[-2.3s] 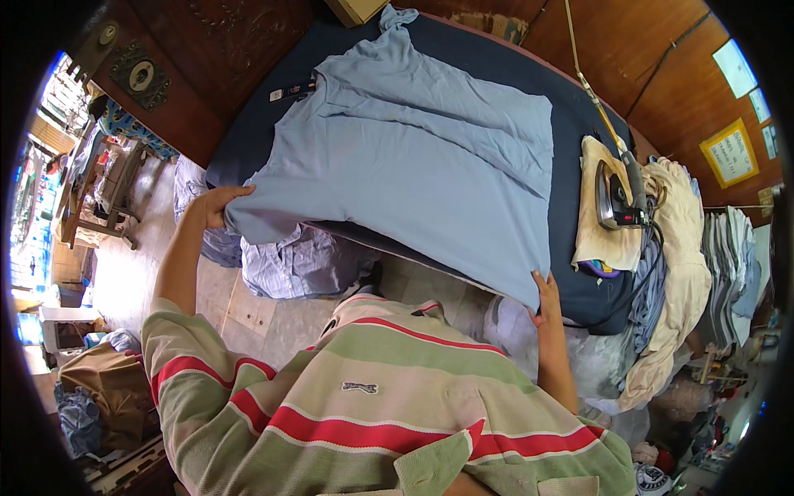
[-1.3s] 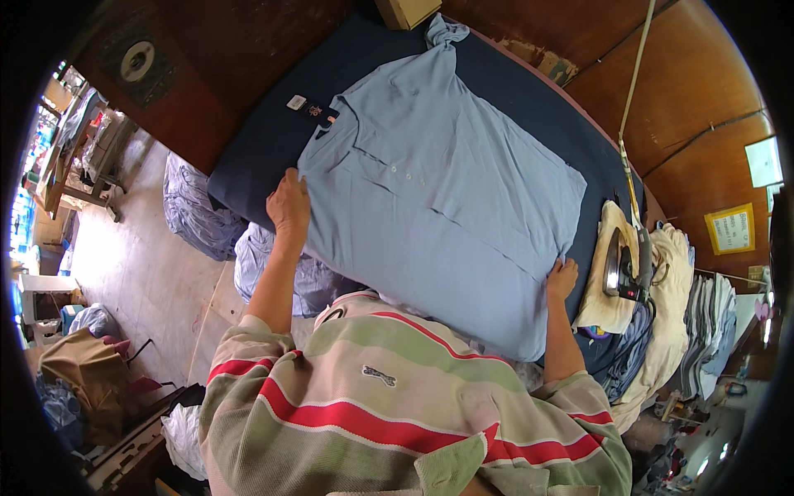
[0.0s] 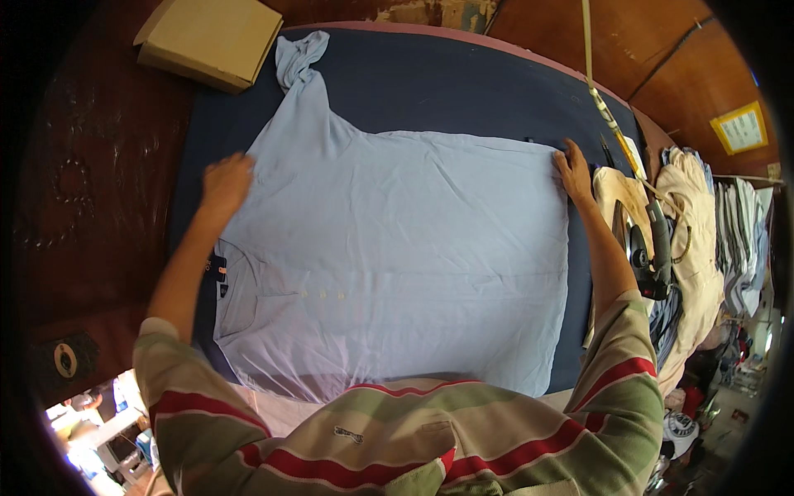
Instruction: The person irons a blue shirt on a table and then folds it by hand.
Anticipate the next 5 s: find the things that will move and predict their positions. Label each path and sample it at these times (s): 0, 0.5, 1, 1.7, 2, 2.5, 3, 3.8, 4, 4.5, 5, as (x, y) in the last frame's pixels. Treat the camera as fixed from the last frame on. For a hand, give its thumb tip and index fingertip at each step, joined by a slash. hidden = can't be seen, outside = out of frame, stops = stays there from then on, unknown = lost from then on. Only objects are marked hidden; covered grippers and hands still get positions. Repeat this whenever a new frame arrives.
light blue button-neck shirt: (391, 254) (408, 248) (403, 248) (381, 254) (379, 257) (403, 251) (401, 249) (388, 254) (397, 244) stops
left hand: (250, 176)/(250, 166) (352, 129)/(351, 126) (309, 120)/(302, 105) (235, 168)/(225, 176) (229, 181)/(223, 181) (357, 151)/(356, 125) (354, 130)/(354, 122) (377, 151)/(365, 122) (382, 164)/(369, 133) (286, 186)/(278, 160) (259, 172)/(257, 148)
right hand: (555, 155)/(561, 148) (549, 155)/(556, 153) (548, 145)/(558, 132) (527, 167)/(533, 141) (524, 166)/(531, 141) (522, 164)/(529, 141) (543, 143)/(549, 141) (535, 160)/(543, 137) (527, 176)/(539, 148) (520, 214)/(531, 184) (524, 217)/(536, 186)

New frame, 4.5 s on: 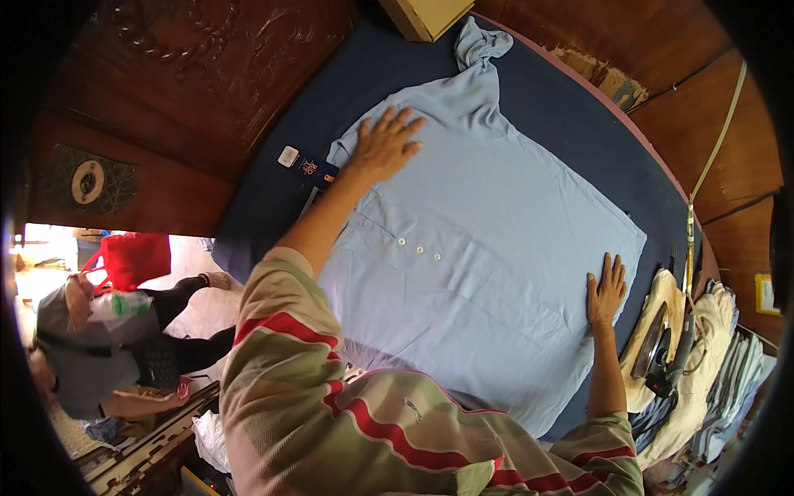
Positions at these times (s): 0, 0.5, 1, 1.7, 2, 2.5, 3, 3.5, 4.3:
steam iron with grey handle: (661, 351) (661, 351) (661, 351) (659, 352) (662, 335) (570, 192) (553, 168) (615, 222) (574, 209)
left hand: (419, 145)/(421, 118) (398, 119)/(404, 97) (496, 160)/(505, 135) (501, 157)/(506, 128) (505, 158)/(509, 129) (502, 154)/(505, 124) (482, 133)/(485, 108) (474, 129)/(481, 106) (471, 127)/(480, 105)
right hand: (590, 275)/(609, 254) (591, 278)/(611, 257) (599, 258)/(612, 242) (678, 336)/(693, 334) (671, 326)/(683, 313) (564, 156)/(582, 158) (543, 127)/(561, 132) (617, 196)/(626, 192) (572, 177)/(586, 174)

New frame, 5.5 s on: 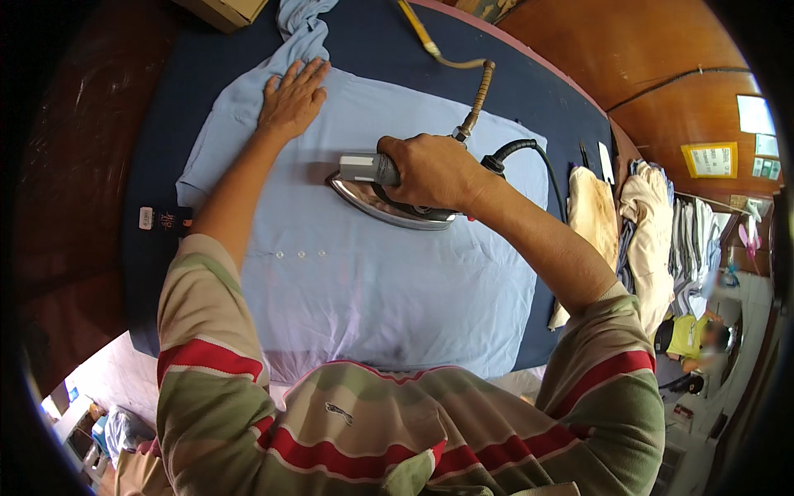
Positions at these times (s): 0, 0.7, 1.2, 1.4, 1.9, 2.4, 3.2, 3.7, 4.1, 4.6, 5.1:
light blue button-neck shirt: (366, 229) (366, 229) (366, 229) (366, 229) (377, 218) (383, 217) (388, 217) (398, 216) (396, 232) (404, 248) (412, 241)
steam iron with grey handle: (395, 192) (512, 199) (536, 194) (549, 173) (518, 145) (524, 149) (531, 224) (545, 165) (521, 214) (457, 229) (514, 241)
left hand: (319, 90)/(324, 63) (316, 83)/(323, 54) (331, 88)/(355, 60) (339, 87)/(342, 67) (330, 84)/(319, 76) (335, 77)/(321, 77) (334, 76)/(319, 74) (467, 208)/(484, 186) (489, 264)/(493, 259) (493, 272)/(496, 269) (492, 275)/(495, 276)
right hand: (393, 175)/(396, 151) (516, 189)/(518, 169) (543, 172)/(548, 158) (553, 139)/(562, 136) (516, 112)/(525, 107) (522, 114)/(533, 108) (535, 220)/(539, 202) (546, 135)/(552, 120) (520, 210)/(519, 178) (437, 227)/(434, 195) (503, 243)/(500, 215)

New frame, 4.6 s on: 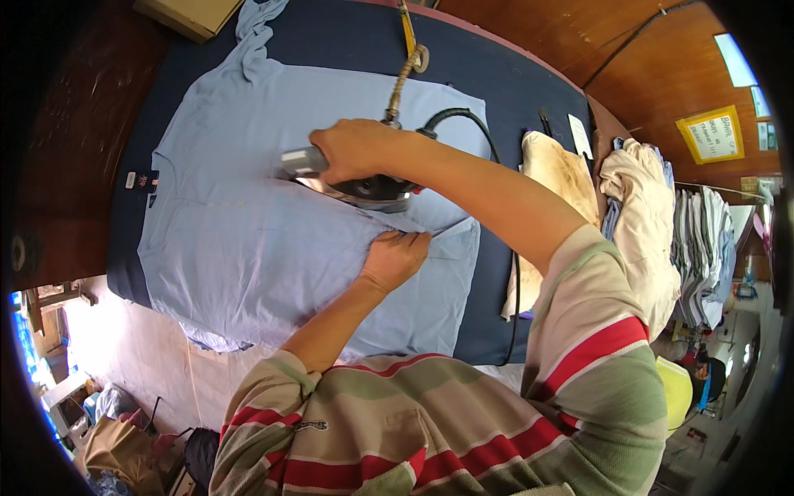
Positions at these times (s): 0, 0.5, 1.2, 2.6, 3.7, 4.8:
light blue button-neck shirt: (316, 211) (320, 202) (314, 209) (227, 200) (227, 200) (278, 199)
steam iron with grey handle: (354, 184) (425, 198) (453, 149) (197, 116) (176, 144) (190, 124)
navy and white hang tag: (141, 181) (141, 181) (141, 181) (139, 178) (125, 234) (125, 233)
left hand: (422, 244)/(424, 240) (421, 247)/(420, 247) (349, 208)/(352, 189) (172, 148)/(169, 152) (137, 242)/(129, 224) (156, 255)/(153, 257)
right hand: (325, 178)/(331, 153) (407, 198)/(408, 172) (428, 128)/(447, 108) (163, 109)/(187, 89) (146, 146)/(165, 123) (157, 113)/(178, 93)

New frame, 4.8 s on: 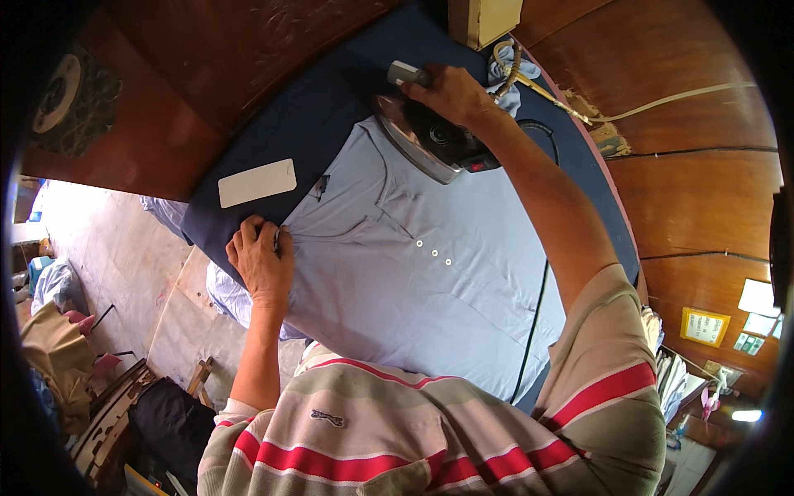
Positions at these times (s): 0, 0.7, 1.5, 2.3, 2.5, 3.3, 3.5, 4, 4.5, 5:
steam iron with grey handle: (428, 134) (448, 188) (511, 259) (571, 307) (569, 294) (481, 186) (482, 197) (469, 160) (434, 130) (404, 155)
left hand: (282, 232)/(274, 230) (346, 204)/(344, 188) (402, 173)/(399, 143) (368, 144)/(369, 117) (382, 156)/(380, 124) (389, 118)/(388, 94) (424, 108)/(430, 85) (357, 122)/(343, 120) (352, 127)/(340, 127) (290, 172)/(286, 160)
right hand: (403, 87)/(424, 81) (430, 165)/(445, 146) (493, 259)/(494, 231) (574, 292)/(579, 281) (573, 275)/(578, 266) (459, 175)/(468, 157) (463, 180)/(481, 163) (454, 123)/(474, 127) (415, 83)/(432, 86) (374, 125)/(395, 113)

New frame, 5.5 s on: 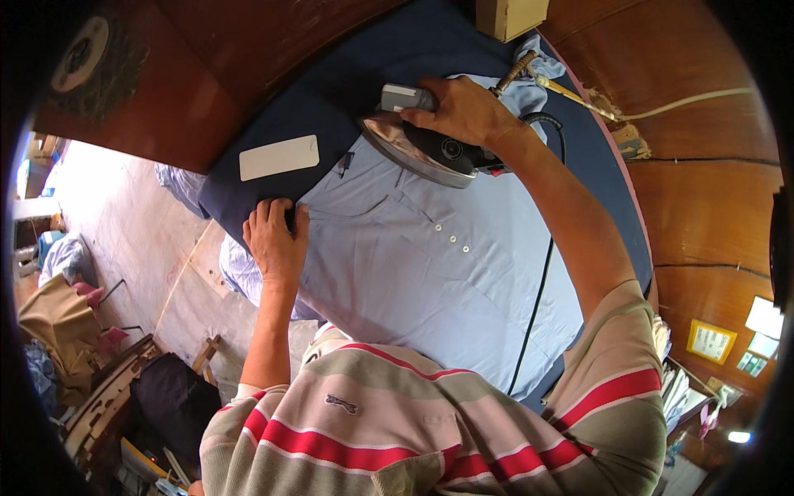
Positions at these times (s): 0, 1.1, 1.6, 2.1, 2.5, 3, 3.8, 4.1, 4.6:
steam iron with grey handle: (422, 145) (384, 183) (382, 194) (376, 196) (367, 196) (461, 189) (456, 161) (461, 164) (455, 171)
right hand: (401, 113)/(416, 99) (365, 199)/(369, 164) (362, 190)/(371, 156) (357, 197)/(367, 165) (350, 208)/(356, 174) (460, 173)/(470, 152) (444, 127)/(465, 116) (450, 129)/(468, 115) (443, 130)/(466, 124)

